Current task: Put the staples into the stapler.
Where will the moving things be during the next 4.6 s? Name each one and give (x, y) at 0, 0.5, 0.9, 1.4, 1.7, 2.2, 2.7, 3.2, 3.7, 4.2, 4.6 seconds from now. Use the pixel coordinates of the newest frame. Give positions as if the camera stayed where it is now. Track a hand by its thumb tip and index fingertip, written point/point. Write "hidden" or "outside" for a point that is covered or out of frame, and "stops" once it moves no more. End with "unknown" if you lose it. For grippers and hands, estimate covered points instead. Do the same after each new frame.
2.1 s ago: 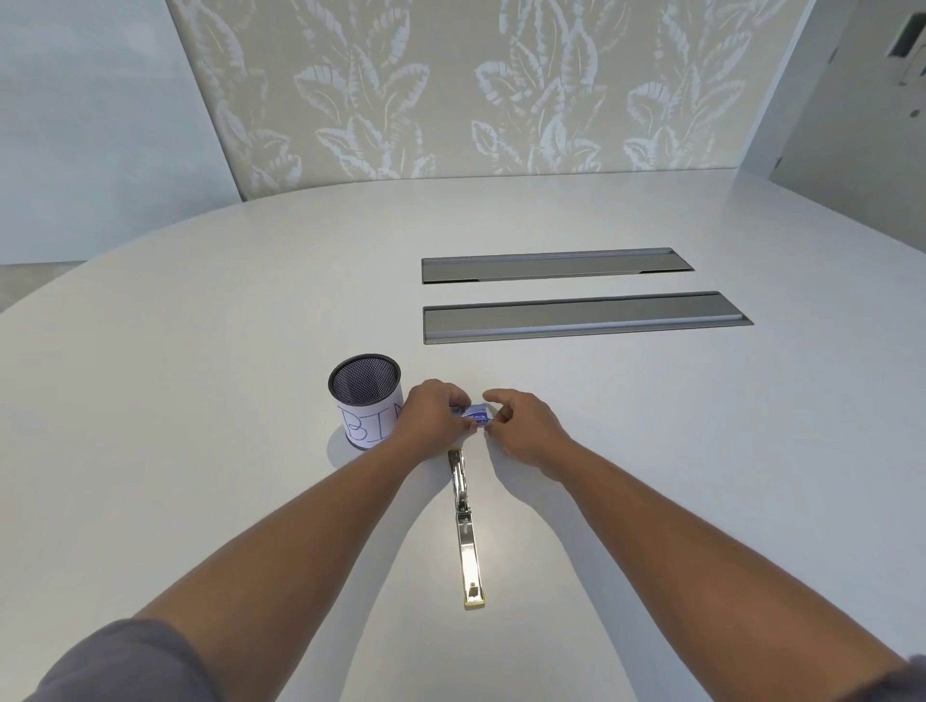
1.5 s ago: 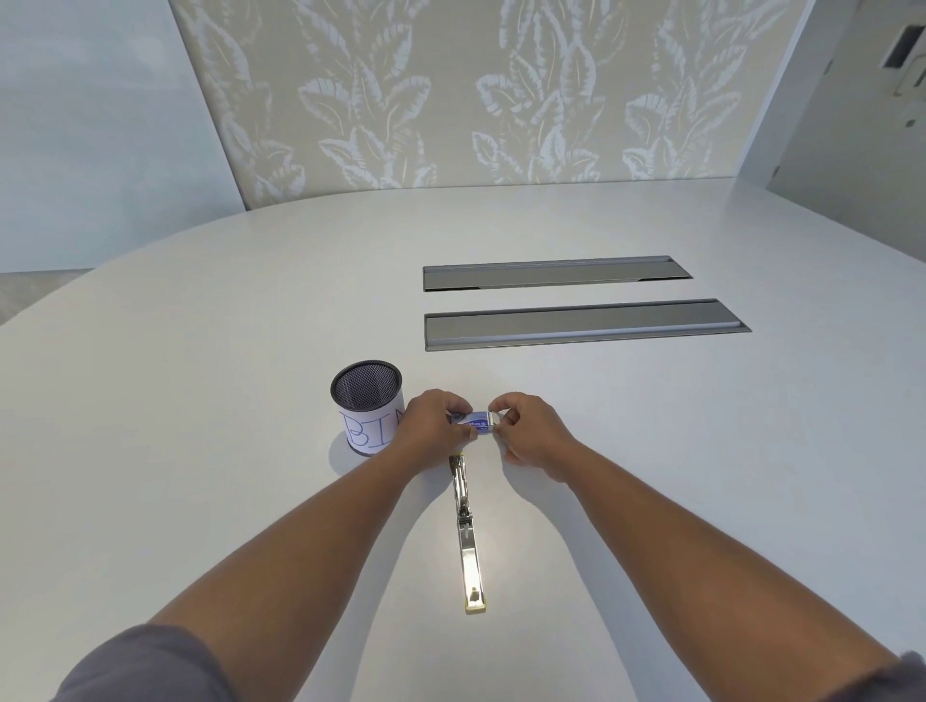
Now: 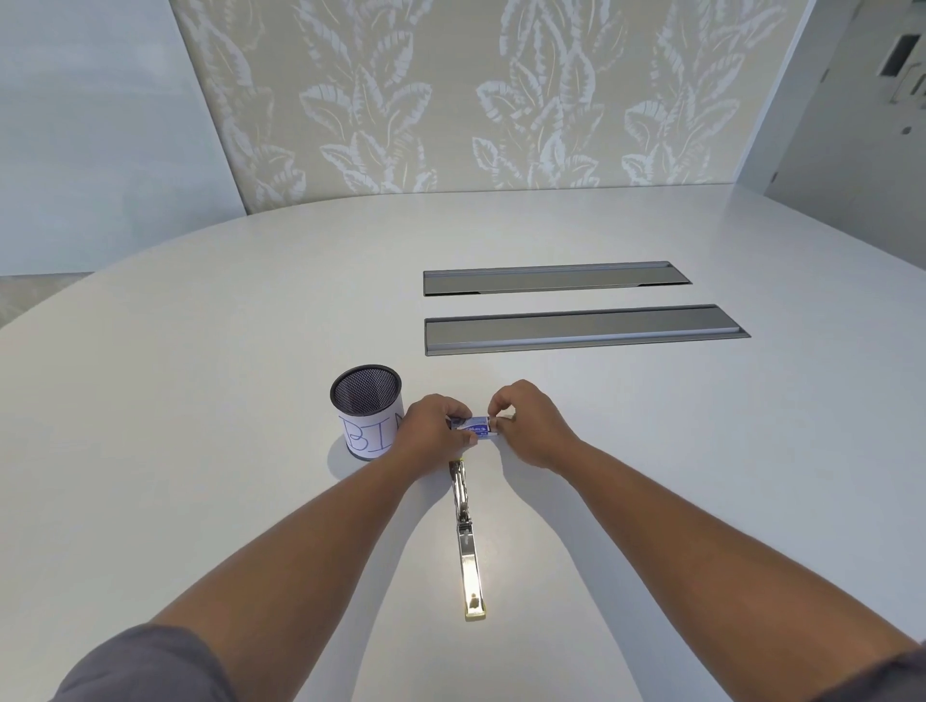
right hand: (494, 419)/(492, 418) (501, 419)/(500, 417) (500, 456)/(487, 451) (507, 438)/(500, 418) (498, 427)/(494, 422) (497, 429)/(488, 427) stops

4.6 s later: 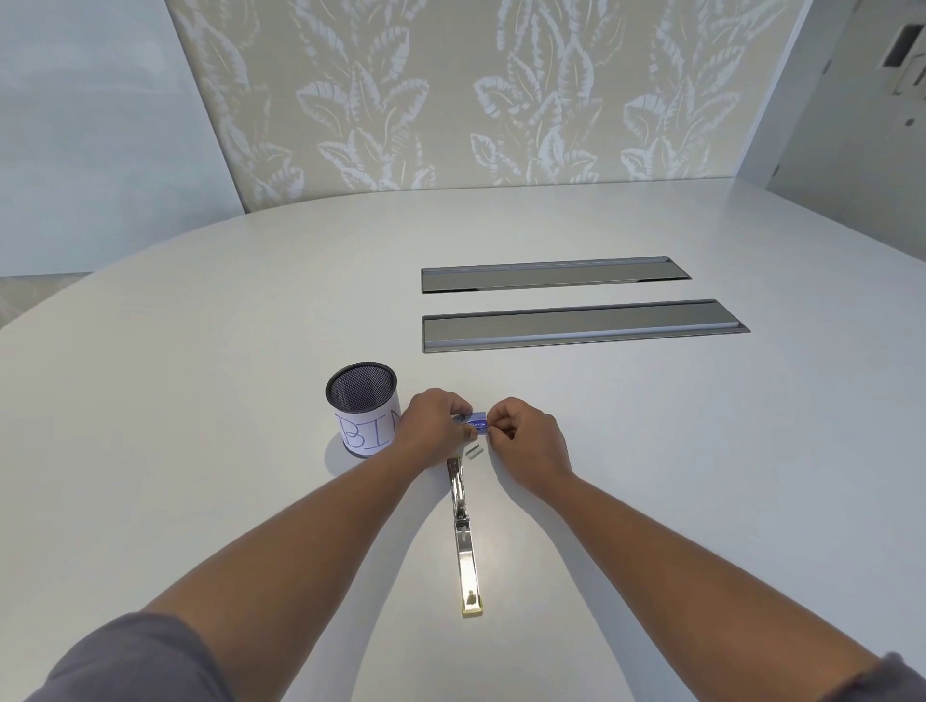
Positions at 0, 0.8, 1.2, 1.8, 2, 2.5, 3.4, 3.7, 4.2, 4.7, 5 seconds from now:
strip of staples: (475, 452) (475, 452) hidden hidden hidden hidden (456, 460) (459, 468) (463, 474) (462, 476) hidden
left hand: (477, 431)/(468, 414) (466, 432)/(459, 399) (483, 451)/(476, 438) (478, 455)/(476, 440) (478, 454)/(483, 445) (452, 451)/(465, 434) (450, 468)/(453, 455) (454, 474)/(457, 463) (458, 480)/(463, 472) (458, 484)/(457, 474) (461, 493)/(444, 452)
right hand: (495, 432)/(488, 426) (497, 438)/(488, 428) (507, 457)/(491, 449) (509, 478)/(494, 468) (510, 482)/(495, 473) (474, 500)/(475, 491) (467, 512)/(461, 491) (472, 514)/(471, 502) stops

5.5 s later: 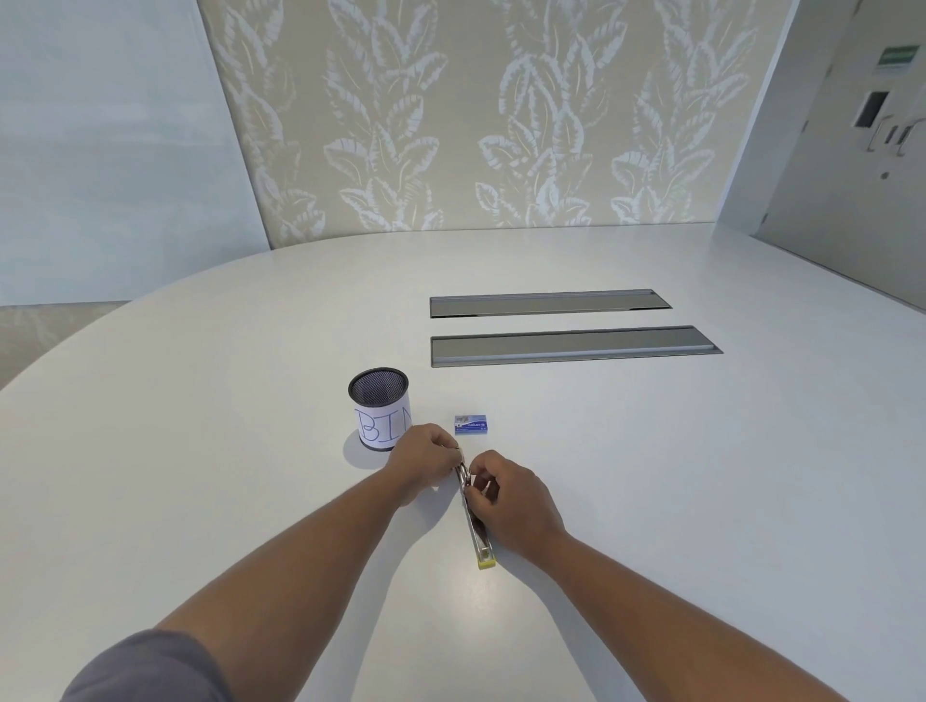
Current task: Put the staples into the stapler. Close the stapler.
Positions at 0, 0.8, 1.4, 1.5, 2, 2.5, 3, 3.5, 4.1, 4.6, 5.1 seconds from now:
metal stapler with yellow tips: (472, 510) (471, 517) (468, 516) (469, 513) (469, 503) (470, 483) (454, 449) (463, 440) (460, 443) (454, 464) (455, 466)
left hand: (454, 461)/(456, 458) (454, 460)/(454, 461) (463, 463)/(459, 459) (465, 462)/(460, 458) (467, 466)/(462, 463) (466, 450)/(459, 437) (433, 420)/(420, 399) (464, 436)/(445, 411) (442, 392)/(457, 427) (443, 415)/(433, 456) (445, 415)/(436, 453)
right hand: (472, 490)/(475, 481) (466, 481)/(456, 469) (462, 486)/(460, 457) (461, 491)/(460, 460) (465, 521)/(460, 453) (469, 500)/(470, 435) (483, 486)/(472, 437) (468, 432)/(462, 421) (445, 458)/(466, 473) (442, 475)/(472, 493) (446, 479)/(473, 496)

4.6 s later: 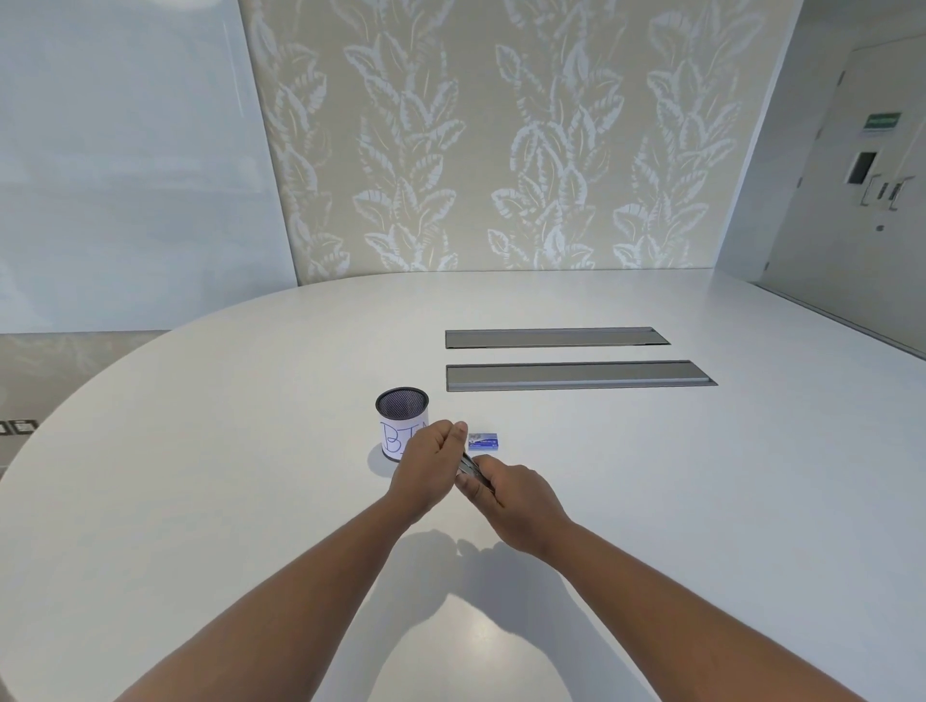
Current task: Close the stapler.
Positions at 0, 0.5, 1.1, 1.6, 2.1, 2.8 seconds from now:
left hand: (461, 423)/(452, 458) (463, 423)/(455, 456) (458, 425)/(453, 461) (466, 427)/(461, 455) (470, 476)/(470, 441) (457, 488)/(464, 460)
right hand: (461, 472)/(486, 492) (464, 476)/(487, 495) (461, 478)/(486, 497) (473, 478)/(485, 471) (485, 462)/(485, 446) (507, 477)/(496, 474)

